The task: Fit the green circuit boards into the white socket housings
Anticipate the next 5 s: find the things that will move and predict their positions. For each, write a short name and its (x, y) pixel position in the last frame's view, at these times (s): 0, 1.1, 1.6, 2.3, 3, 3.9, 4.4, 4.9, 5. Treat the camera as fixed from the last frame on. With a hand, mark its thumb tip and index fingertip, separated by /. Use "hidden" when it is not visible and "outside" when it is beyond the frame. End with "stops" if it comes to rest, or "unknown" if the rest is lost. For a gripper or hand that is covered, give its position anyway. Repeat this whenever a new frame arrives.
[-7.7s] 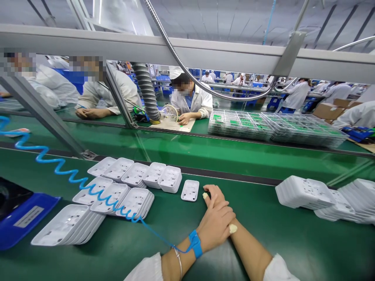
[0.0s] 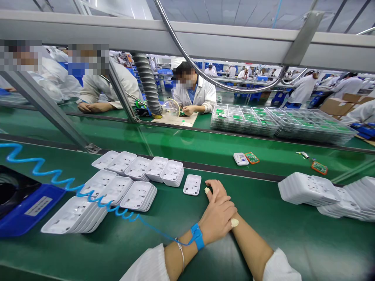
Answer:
green circuit board in orange frame with wired parts: (319, 167) (319, 167) (319, 167) (319, 167) (319, 167) (242, 156) (206, 219) (217, 235) (218, 235)
left hand: (236, 221)/(239, 212) (236, 221)/(239, 212) (236, 222)/(239, 212) (236, 221)/(239, 212) (235, 219)/(238, 202) (232, 211)/(234, 197) (216, 192)/(220, 190) (223, 211)/(223, 211) (225, 212)/(225, 211)
right hand: (197, 195)/(199, 191) (203, 193)/(205, 189) (203, 193)/(205, 189) (220, 200)/(223, 187) unknown

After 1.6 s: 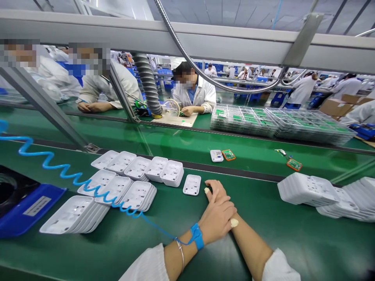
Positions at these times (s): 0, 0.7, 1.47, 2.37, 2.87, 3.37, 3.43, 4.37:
green circuit board in orange frame with wired parts: (294, 165) (294, 165) (294, 165) (243, 158) (211, 225) (218, 236) (220, 236) (212, 223)
left hand: (236, 222)/(239, 213) (235, 221)/(239, 212) (235, 219)/(238, 203) (232, 212)/(234, 197) (216, 192)/(220, 191) (223, 211)/(223, 211) (225, 213)/(224, 211) (217, 206)/(217, 204)
right hand: (203, 193)/(205, 189) (220, 201)/(222, 188) unknown

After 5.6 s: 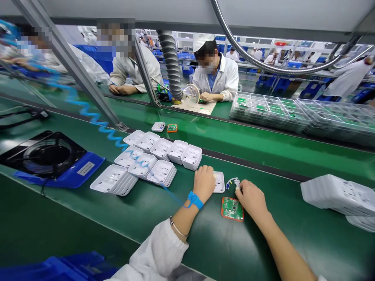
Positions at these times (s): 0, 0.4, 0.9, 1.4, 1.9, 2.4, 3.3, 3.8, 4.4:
white socket housing: (217, 182) (218, 183) (227, 189) (230, 196) (230, 194) (230, 193) (228, 192) (232, 188) (232, 192)
green circuit board in orange frame with wired parts: (232, 208) (244, 208) (242, 215) (244, 213) (242, 213) (253, 192) stops
left hand: (213, 177)/(215, 174) (212, 178)/(209, 177) (219, 185)/(224, 175) (226, 195)/(232, 182) (225, 187)/(232, 184) (227, 183)/(231, 182) (224, 183)/(229, 181) (222, 180)/(225, 177) (224, 182)/(229, 178)
right hand: (239, 187)/(241, 189) (242, 184)/(242, 183) (239, 191)/(232, 185) (240, 192)/(231, 188) (236, 189)/(235, 187) (233, 194)/(230, 195) (231, 193)/(227, 194) (232, 193)/(232, 193) (233, 194)/(233, 195)

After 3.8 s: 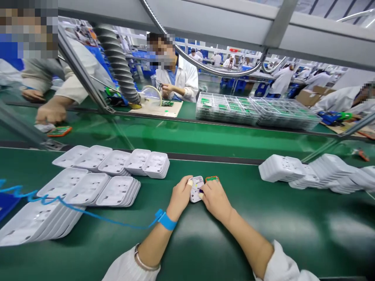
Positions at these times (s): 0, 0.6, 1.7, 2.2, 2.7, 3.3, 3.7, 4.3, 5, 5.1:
white socket housing: (196, 189) (186, 196) (172, 199) (173, 193) (221, 138) (174, 130) stops
green circuit board in orange frame with wired parts: (212, 181) (212, 181) (202, 215) (200, 213) (213, 144) (170, 139) stops
left hand: (190, 182)/(194, 178) (192, 184)/(197, 178) (193, 183)/(201, 180) (191, 181)/(195, 173) (190, 180)/(192, 174) (203, 190)/(207, 181) stops
right hand: (202, 193)/(202, 192) (203, 193)/(204, 194) (200, 194)/(202, 190) (199, 190)/(201, 186) (218, 148)/(224, 143) (197, 191)/(190, 188) (198, 190)/(193, 189) stops

